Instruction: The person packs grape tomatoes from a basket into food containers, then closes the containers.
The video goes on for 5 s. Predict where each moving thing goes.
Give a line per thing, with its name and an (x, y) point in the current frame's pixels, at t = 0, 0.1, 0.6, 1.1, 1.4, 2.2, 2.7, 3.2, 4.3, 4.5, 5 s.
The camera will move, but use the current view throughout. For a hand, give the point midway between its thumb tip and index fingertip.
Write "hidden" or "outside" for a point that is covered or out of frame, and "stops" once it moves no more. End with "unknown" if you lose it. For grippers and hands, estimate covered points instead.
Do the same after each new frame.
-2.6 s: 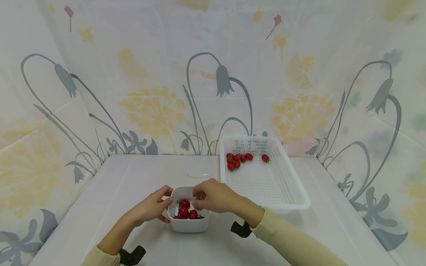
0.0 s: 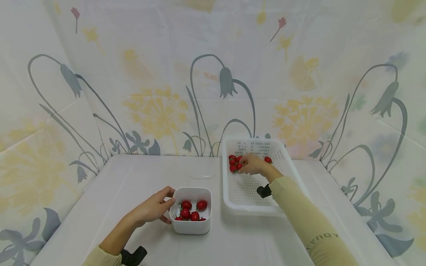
red grape tomato: (233, 168) (233, 168) (233, 168) (233, 170) (233, 172) (233, 174) (233, 174) (233, 174) (219, 185) (214, 187) (199, 192)
right hand: (241, 168) (241, 168) (238, 171) (236, 171) (236, 173) (235, 175) (235, 175) (236, 175) (221, 186) (216, 188) (201, 194)

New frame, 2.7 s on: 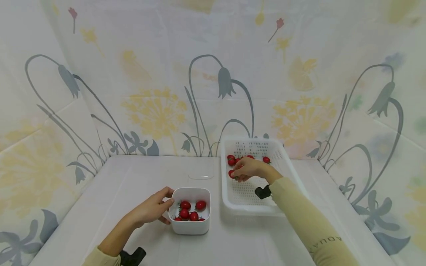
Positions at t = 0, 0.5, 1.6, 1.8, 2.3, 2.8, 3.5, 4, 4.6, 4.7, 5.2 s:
red grape tomato: (232, 174) (232, 174) (218, 185) (213, 187) (198, 192) (185, 198) (183, 202) (183, 203) (194, 205) stops
right hand: (234, 174) (235, 175) (220, 186) (215, 188) (200, 194) (187, 199) (185, 204) (187, 205) (202, 188) (209, 183) (237, 165)

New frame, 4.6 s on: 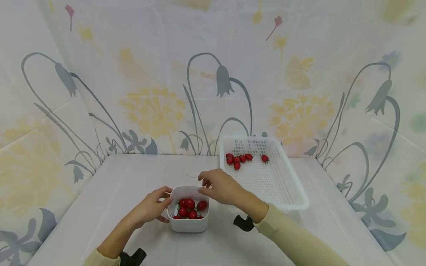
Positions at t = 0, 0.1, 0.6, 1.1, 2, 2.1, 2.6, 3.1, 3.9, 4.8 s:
red grape tomato: (237, 166) (237, 166) (237, 166) (237, 166) (235, 166) (234, 168) (232, 173) (231, 173) (232, 172) (223, 177)
right hand: (201, 186) (207, 181) (235, 163) (243, 161) (238, 166) (237, 167) (232, 171) (232, 172) (234, 171) (225, 176)

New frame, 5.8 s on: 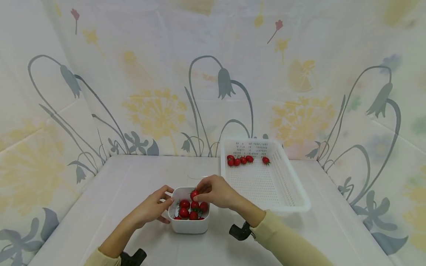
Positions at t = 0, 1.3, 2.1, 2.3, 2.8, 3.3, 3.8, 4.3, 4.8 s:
red grape tomato: (195, 195) (188, 199) (189, 207) stops
red grape tomato: (266, 160) (266, 160) (266, 160) (266, 160) hidden hidden hidden (262, 160) (259, 170)
right hand: (196, 195) (189, 201) (209, 187) (223, 178) (247, 165) (253, 159) (259, 155) (262, 161) (259, 169)

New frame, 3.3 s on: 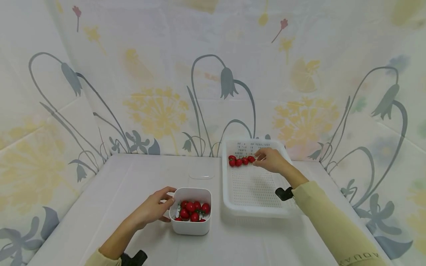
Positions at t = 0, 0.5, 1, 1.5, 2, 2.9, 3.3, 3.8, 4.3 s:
red grape tomato: hidden hidden (264, 161) (261, 170) (253, 171) (245, 167) (243, 169) (230, 176) (216, 186)
right hand: (255, 160) (261, 156) (264, 162) (261, 170) (253, 169) (247, 166) (245, 167) (232, 175) (218, 185)

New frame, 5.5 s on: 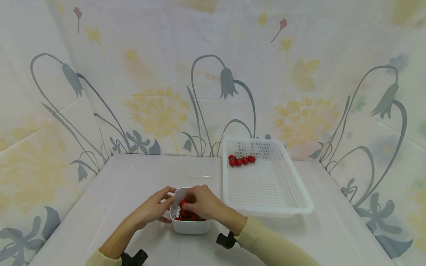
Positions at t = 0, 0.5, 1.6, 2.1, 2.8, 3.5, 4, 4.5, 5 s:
red grape tomato: (184, 204) (182, 215) stops
red grape tomato: (251, 159) (251, 159) (251, 159) (251, 159) (251, 159) (251, 160) (250, 165) (247, 170) (243, 173)
right hand: (184, 203) (186, 209) (219, 191) (244, 168) (257, 158) (253, 161) (254, 166) (249, 172) (244, 172)

